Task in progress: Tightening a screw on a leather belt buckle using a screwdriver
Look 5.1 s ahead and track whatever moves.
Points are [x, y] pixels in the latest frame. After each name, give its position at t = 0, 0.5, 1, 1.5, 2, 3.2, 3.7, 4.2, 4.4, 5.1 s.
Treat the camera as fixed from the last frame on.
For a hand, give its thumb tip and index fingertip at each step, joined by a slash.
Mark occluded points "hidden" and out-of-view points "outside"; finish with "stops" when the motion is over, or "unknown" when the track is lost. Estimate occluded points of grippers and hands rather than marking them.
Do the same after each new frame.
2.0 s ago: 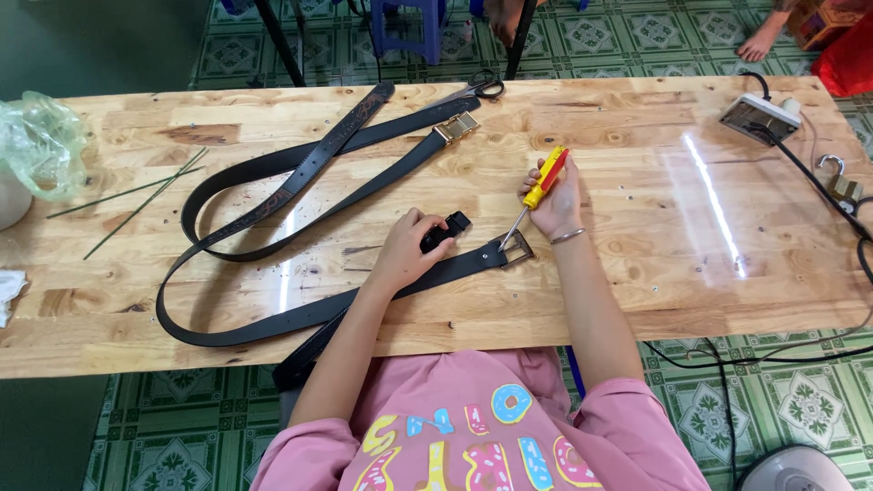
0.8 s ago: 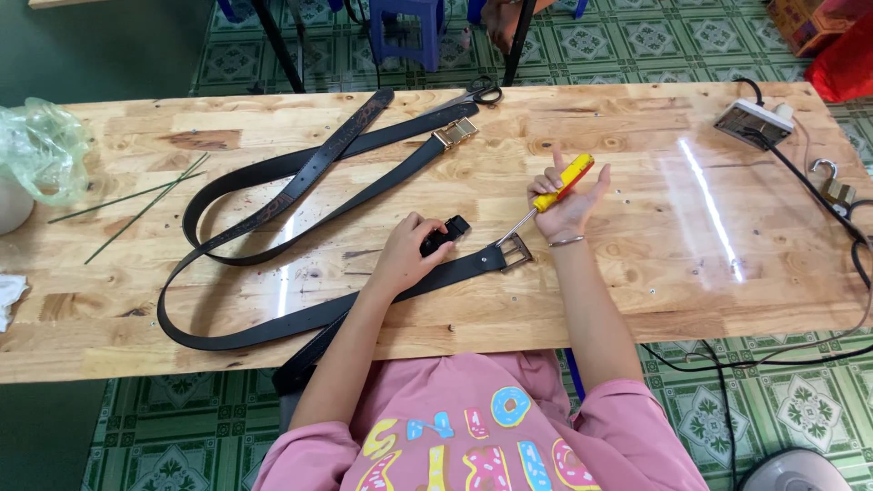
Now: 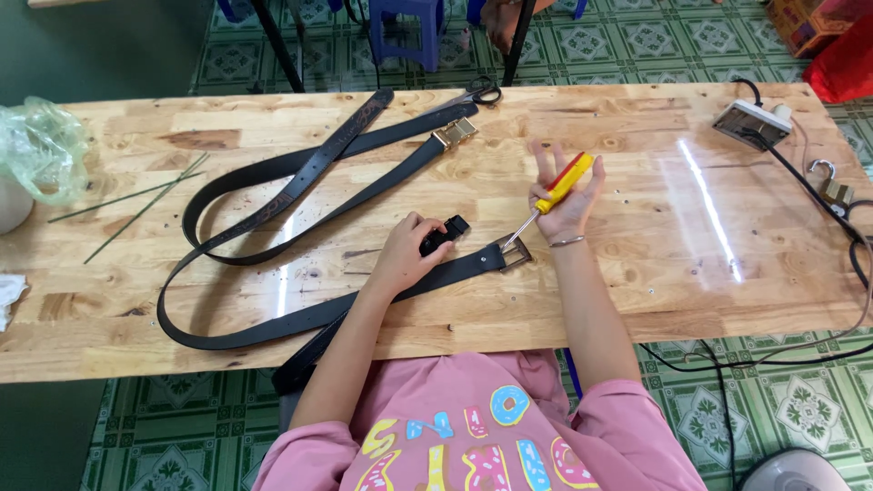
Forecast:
yellow and red screwdriver: [558, 190] [554, 190] [556, 191] [556, 191] [558, 189] [583, 186] [578, 187] stops
textured black belt with black buckle: [331, 336] [331, 334] [331, 337] [329, 335] [329, 336] [372, 297] stops
left hand: [449, 246]/[443, 233] [451, 246]/[444, 233] [450, 247]/[444, 233] [450, 247]/[443, 234] [450, 246]/[443, 233] [369, 209]/[402, 236] [299, 196]/[357, 175] [266, 199]/[314, 155] [260, 202]/[313, 156] [238, 208]/[280, 158]
right hand: [601, 154]/[555, 146] [596, 154]/[553, 145] [592, 154]/[553, 145] [591, 153]/[553, 145] [594, 154]/[556, 145] [628, 160]/[589, 139] [621, 160]/[583, 140] stops

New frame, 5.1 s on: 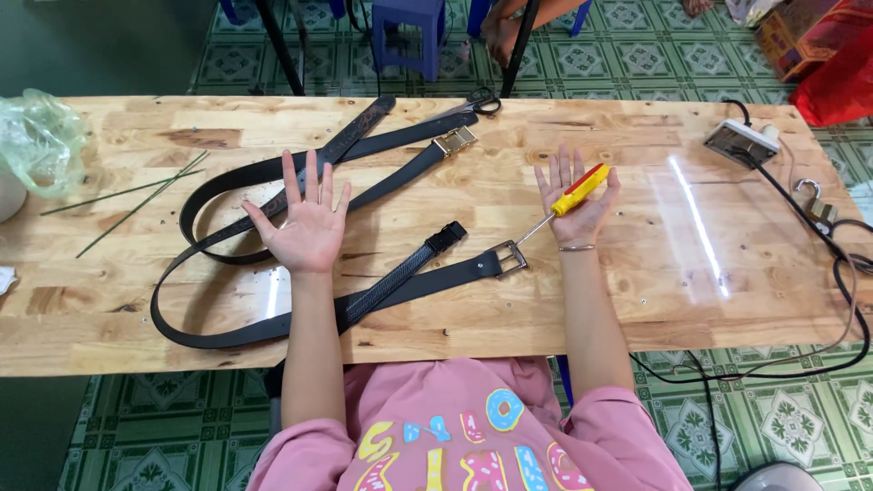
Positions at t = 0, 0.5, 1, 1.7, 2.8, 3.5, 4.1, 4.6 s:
yellow and red screwdriver: [573, 195] [579, 196] [562, 202] [511, 190] [511, 188] [505, 188] [504, 187] [535, 187]
textured black belt with black buckle: [368, 299] [368, 299] [368, 299] [320, 335] [335, 315] [344, 309] [345, 311] [310, 347]
left hand: [240, 203]/[283, 155] [244, 202]/[290, 154] [367, 202]/[380, 193] [441, 257]/[428, 232] [446, 248]/[424, 237] [449, 247]/[427, 239] [449, 247]/[427, 240] [446, 252]/[445, 231]
right hand: [614, 168]/[578, 151] [631, 173]/[582, 148] [575, 168]/[562, 181] [498, 191]/[502, 180] [496, 186]/[506, 173] [499, 172]/[497, 186] [497, 173]/[493, 186] [535, 166]/[523, 183]

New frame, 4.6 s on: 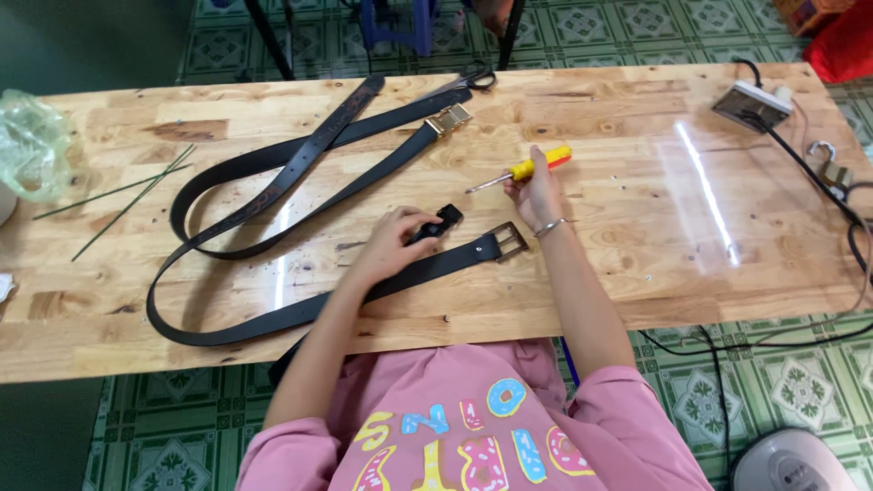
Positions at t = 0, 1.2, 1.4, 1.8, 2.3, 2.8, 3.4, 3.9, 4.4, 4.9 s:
yellow and red screwdriver: [532, 166] [526, 166] [524, 166] [524, 165] [544, 156] [521, 178] [520, 178] [514, 180] [519, 181] [507, 180]
textured black belt with black buckle: [303, 348] [372, 287] [370, 287] [372, 287] [369, 298] [363, 295] stops
left hand: [441, 240]/[439, 218] [438, 243]/[436, 226] [439, 233]/[437, 221] [438, 230]/[432, 211] [458, 234]/[449, 218] [477, 253]/[455, 234] [473, 257]/[441, 221] stops
right hand: [532, 145]/[519, 163] [525, 146]/[514, 165] [524, 145]/[514, 165] [523, 144]/[513, 164] [535, 139]/[533, 154] [491, 182]/[502, 180] [493, 181]/[504, 180] [487, 188]/[497, 186] [489, 187]/[497, 186] [477, 191]/[494, 173]

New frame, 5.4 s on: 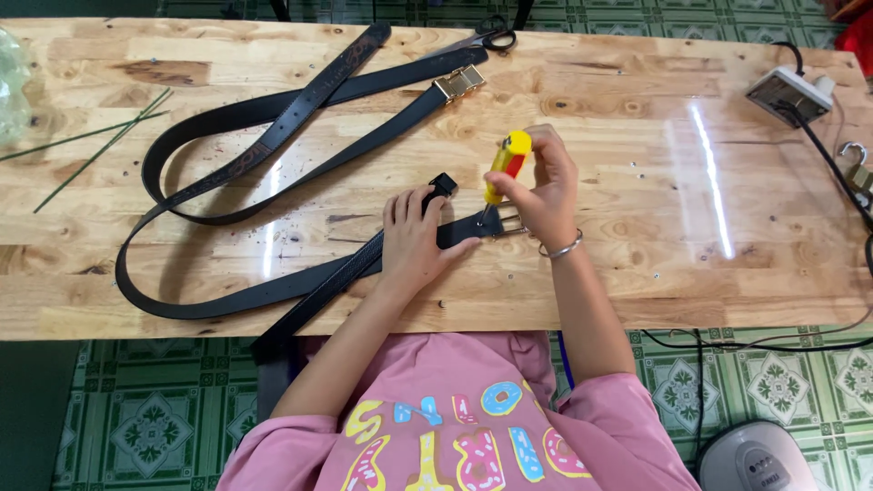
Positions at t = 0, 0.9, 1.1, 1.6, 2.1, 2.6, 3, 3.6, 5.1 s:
yellow and red screwdriver: [505, 169] [523, 184] [523, 187] [529, 184] [526, 182] [532, 189] [539, 184] [528, 178] [514, 188]
left hand: [475, 240]/[444, 202] [480, 238]/[453, 209] [479, 239]/[454, 207] [479, 238]/[453, 209] [479, 238]/[453, 208] [480, 238]/[454, 208] [480, 237]/[453, 208] [478, 237]/[454, 208] [480, 232]/[474, 221]
right hand: [485, 173]/[511, 146] [512, 181]/[529, 152] [514, 178]/[532, 153] [526, 177]/[534, 150] [530, 175]/[535, 151] [522, 179]/[537, 152] [527, 173]/[540, 146] [519, 173]/[533, 143] [520, 195]/[529, 159]

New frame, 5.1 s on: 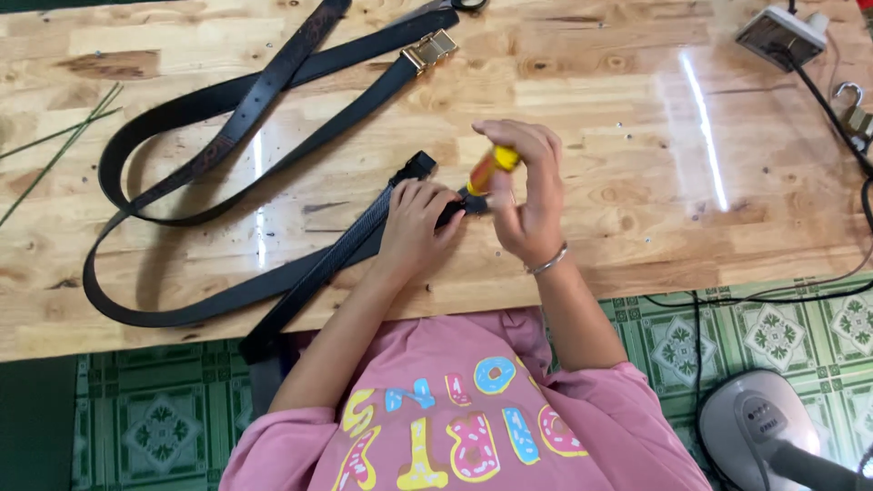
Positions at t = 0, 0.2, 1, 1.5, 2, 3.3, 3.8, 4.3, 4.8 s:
yellow and red screwdriver: [487, 172] [488, 190] [500, 168] [503, 168] [498, 172] [493, 169] [503, 173] [506, 178] [511, 161]
right hand: [493, 178]/[500, 139] [471, 185]/[499, 160] [494, 156]/[516, 125] [492, 159]/[501, 133] [474, 167]/[499, 133] [486, 163]/[489, 128] [499, 159]/[508, 131] [489, 168]/[506, 152] [491, 145]/[523, 109]

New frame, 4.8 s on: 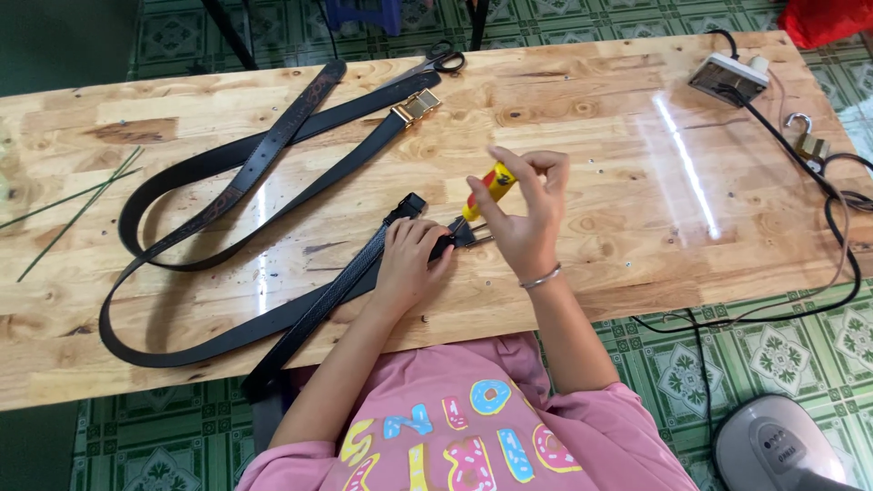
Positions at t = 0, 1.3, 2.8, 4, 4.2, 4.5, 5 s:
yellow and red screwdriver: [487, 191] [464, 195] [470, 203] [470, 201] [462, 197] [462, 209] [463, 208]
right hand: [469, 178]/[494, 146] [468, 190]/[470, 163] [459, 196]/[480, 163] [451, 198]/[476, 159] [458, 199]/[481, 158] [445, 204]/[469, 175] [456, 199]/[468, 175]

